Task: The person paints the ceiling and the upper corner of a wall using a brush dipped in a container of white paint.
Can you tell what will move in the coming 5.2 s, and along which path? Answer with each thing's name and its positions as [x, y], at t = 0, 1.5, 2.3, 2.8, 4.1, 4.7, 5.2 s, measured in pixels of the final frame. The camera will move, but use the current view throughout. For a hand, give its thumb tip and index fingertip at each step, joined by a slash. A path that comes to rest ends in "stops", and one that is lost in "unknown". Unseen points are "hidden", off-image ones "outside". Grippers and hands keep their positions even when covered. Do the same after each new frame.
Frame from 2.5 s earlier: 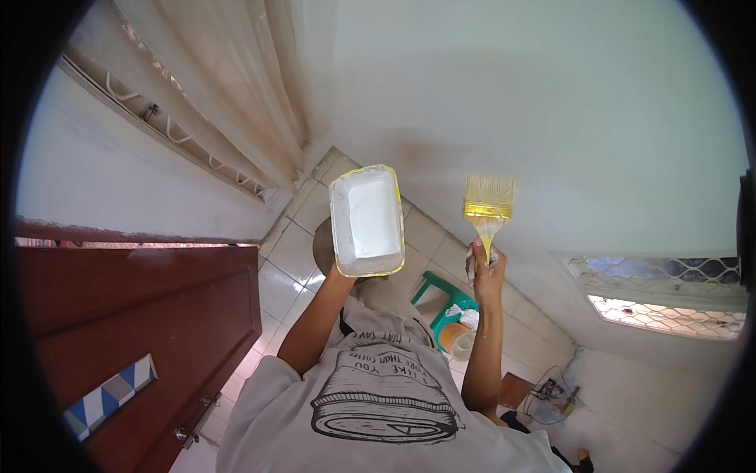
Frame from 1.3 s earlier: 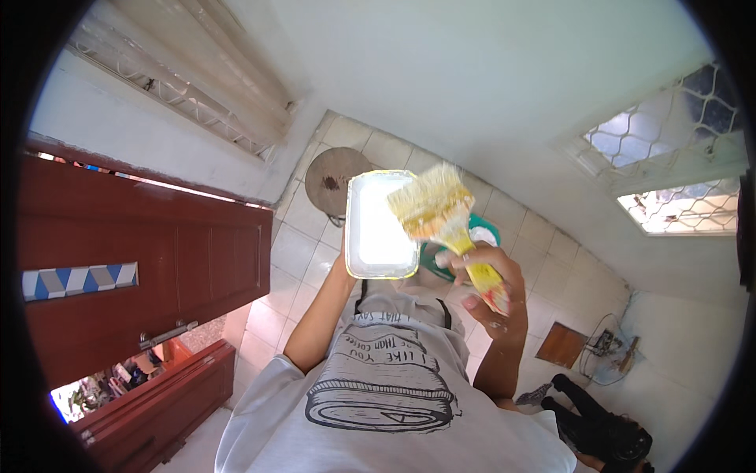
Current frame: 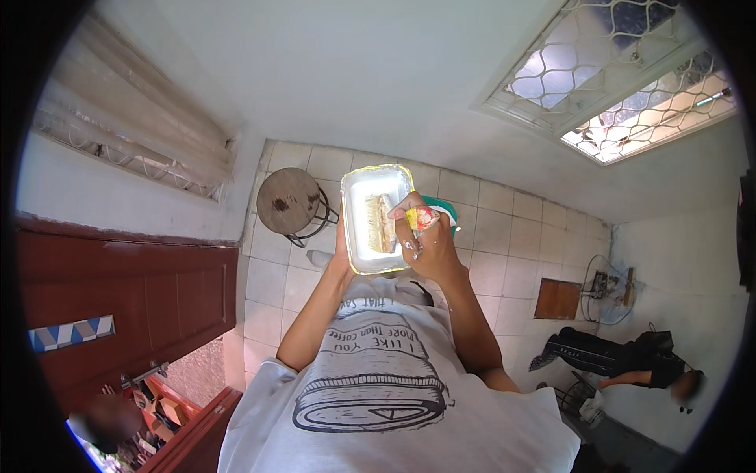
rectangular plastic paint container with yellow rim: [377, 219] [376, 235] [357, 236] [297, 212] [284, 199] stops
wide yellow paintbrush: [396, 221] [424, 238] [383, 230] [313, 206] [292, 194] stops
left hand: [343, 196]/[386, 191] [350, 223]/[374, 218] [336, 233]/[351, 228] [280, 215]/[297, 214] [278, 213]/[278, 213] [297, 251]/[296, 251] [364, 252]/[364, 253]
right hand: [397, 220]/[399, 214] [421, 237]/[421, 236] [393, 225]/[387, 216] [329, 209]/[331, 207] [304, 207]/[310, 209] [331, 250]/[332, 246] [427, 302]/[423, 296]

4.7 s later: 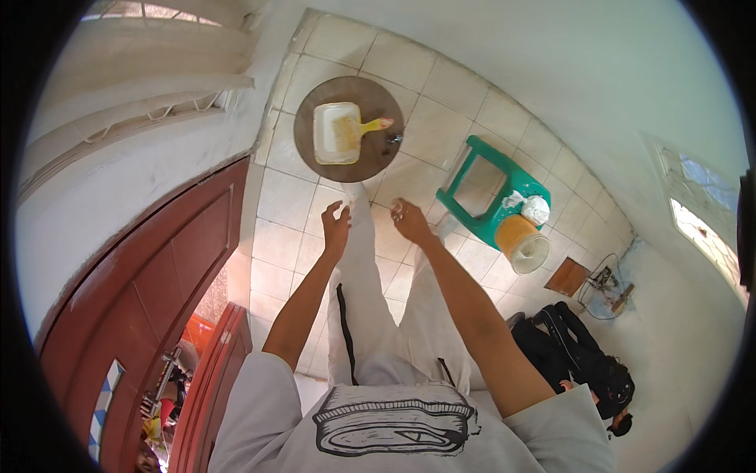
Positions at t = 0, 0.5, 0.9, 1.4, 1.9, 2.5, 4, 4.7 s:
rectangular plastic paint container with yellow rim: [337, 132] [337, 132] [337, 132] [337, 132] [337, 132] [337, 132] [332, 132] [327, 235]
wide yellow paintbrush: [358, 130] [358, 130] [358, 130] [358, 130] [358, 130] [358, 130] [356, 125] [351, 225]
green plastic stool with paint bucket and white bag: [496, 195] [496, 195] [496, 195] [502, 199] [490, 184] [442, 161] stops
left hand: [346, 207]/[342, 202] [435, 219]/[430, 215] [471, 207]/[463, 205] [491, 203]/[465, 195] [472, 197]/[456, 190] [416, 171]/[403, 168] [321, 134]/[319, 129] [308, 236]/[321, 216]
right hand: [393, 211]/[393, 201] [484, 291]/[480, 283] [523, 244]/[518, 242] [517, 227]/[518, 219] [508, 217]/[511, 205] [466, 193]/[469, 182] [366, 120]/[368, 120] [364, 225]/[364, 219]

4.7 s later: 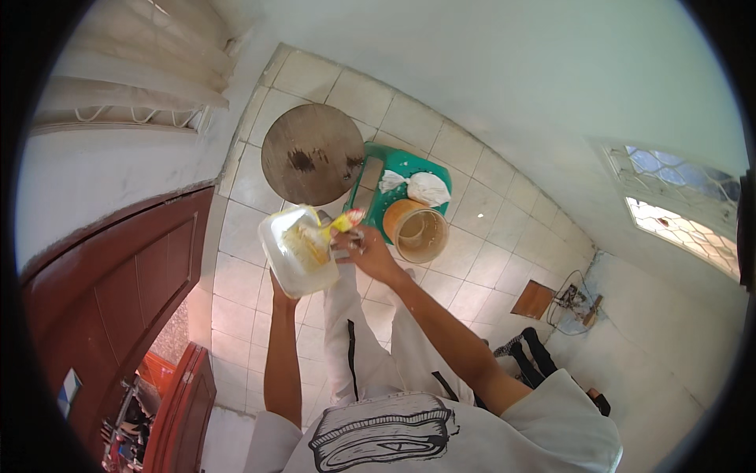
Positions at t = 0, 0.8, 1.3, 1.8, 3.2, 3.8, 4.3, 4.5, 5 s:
rectangular plastic paint container with yellow rim: [298, 250] [515, 365] [555, 347] [610, 311] [654, 270] [655, 271] [647, 276] stops
wide yellow paintbrush: [324, 234] [548, 372] [573, 358] [607, 307] [646, 268] [647, 264] [643, 265] [640, 268] [638, 275]
left hand: [277, 254]/[290, 236] [481, 346]/[499, 331] [526, 327]/[541, 315] [591, 282]/[594, 276] [644, 245]/[643, 239] [646, 245]/[645, 243] [640, 254]/[636, 246] [637, 258]/[634, 250] [635, 261]/[634, 253]
right hand: [335, 237]/[334, 234] [581, 373]/[569, 368] [607, 354]/[594, 358] [633, 322]/[619, 328] [654, 282]/[656, 270] [654, 278]/[655, 264] [650, 278]/[652, 266] [647, 281]/[649, 269] [644, 288]/[645, 277]

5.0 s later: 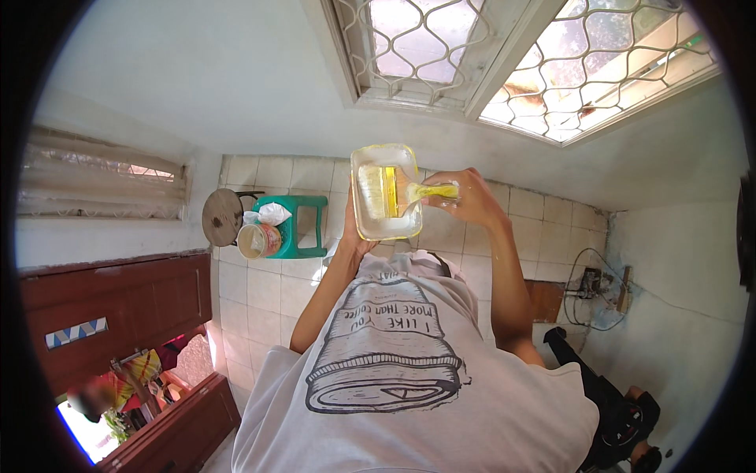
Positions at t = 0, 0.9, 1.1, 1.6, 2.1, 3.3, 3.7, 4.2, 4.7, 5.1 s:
rectangular plastic paint container with yellow rim: [386, 192] [377, 190] [383, 187] [394, 185] [391, 185] [383, 189] [386, 187] [389, 190] [391, 193] [368, 202]
left hand: [351, 179]/[388, 170] [348, 170]/[383, 165] [350, 170]/[385, 166] [364, 170]/[399, 171] [360, 168]/[395, 165] [344, 176]/[385, 164] [348, 178]/[389, 171] [353, 177]/[393, 174] [355, 179]/[396, 176] [329, 188]/[370, 177]
right hand: [425, 204]/[429, 187] [434, 196]/[432, 177] [424, 201]/[420, 182] [422, 205]/[421, 186] [432, 202]/[432, 185] [431, 194]/[430, 193] [418, 202]/[422, 201] [417, 198]/[418, 194] [421, 201]/[422, 195] [428, 204]/[425, 203]

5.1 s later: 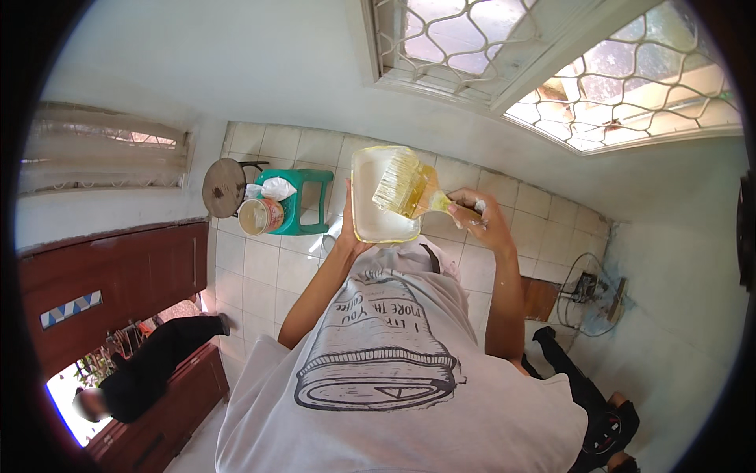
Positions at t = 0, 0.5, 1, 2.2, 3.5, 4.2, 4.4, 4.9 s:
rectangular plastic paint container with yellow rim: [385, 195] [300, 218] [300, 243] [323, 226] [318, 237] [325, 236] [324, 234] [316, 232]
wide yellow paintbrush: [422, 194] [377, 178] [363, 208] [374, 138] [368, 121] [378, 146] [377, 141] [363, 118]
left hand: [345, 177]/[389, 168] [275, 210]/[299, 198] [281, 235]/[299, 229] [316, 224]/[330, 219] [306, 231]/[326, 226] [310, 231]/[328, 226] [311, 229]/[329, 224] [301, 226]/[320, 220]
right hand: [450, 208]/[446, 205] [387, 199]/[385, 197] [363, 221]/[366, 221] [370, 145]/[368, 147] [362, 129]/[360, 134] [376, 151]/[374, 155] [375, 144]/[373, 149] [363, 125]/[359, 132]

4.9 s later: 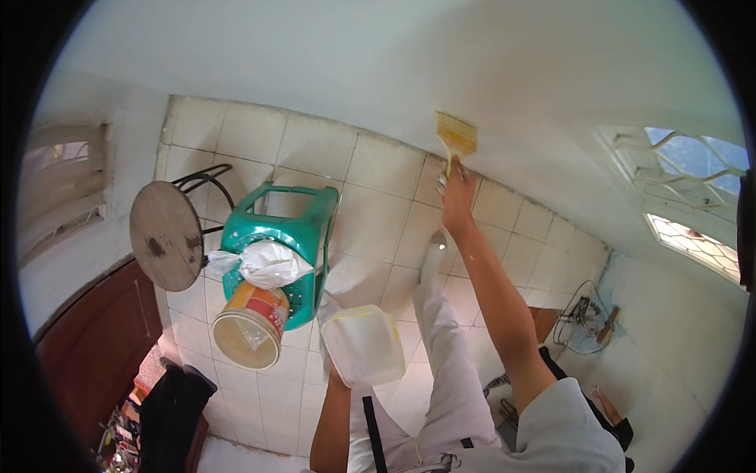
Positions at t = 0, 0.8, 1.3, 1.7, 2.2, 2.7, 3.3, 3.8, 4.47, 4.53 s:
rectangular plastic paint container with yellow rim: [363, 345] [321, 368] [325, 362] [321, 363] [340, 359] [344, 347] [347, 344] [343, 346] [355, 336] [353, 337]
wide yellow paintbrush: [456, 142] [378, 123] [400, 91] [381, 135] [472, 146] [432, 150] [459, 146] [422, 146] [474, 146] [467, 143]
left hand: [331, 334]/[364, 321] [295, 352]/[329, 339] [295, 347]/[329, 336] [295, 349]/[328, 335] [317, 345]/[354, 333] [332, 341]/[357, 325] [327, 331]/[359, 319] [321, 336]/[352, 324] [331, 326]/[365, 314] [330, 326]/[364, 314]
right hand: [454, 157]/[443, 168] [369, 132]/[365, 142] [391, 117]/[368, 139] [380, 148]/[371, 164] [461, 165]/[450, 174] [426, 159]/[420, 165] [457, 165]/[443, 174] [414, 154]/[414, 163] [463, 165]/[448, 173] [456, 161]/[443, 168]

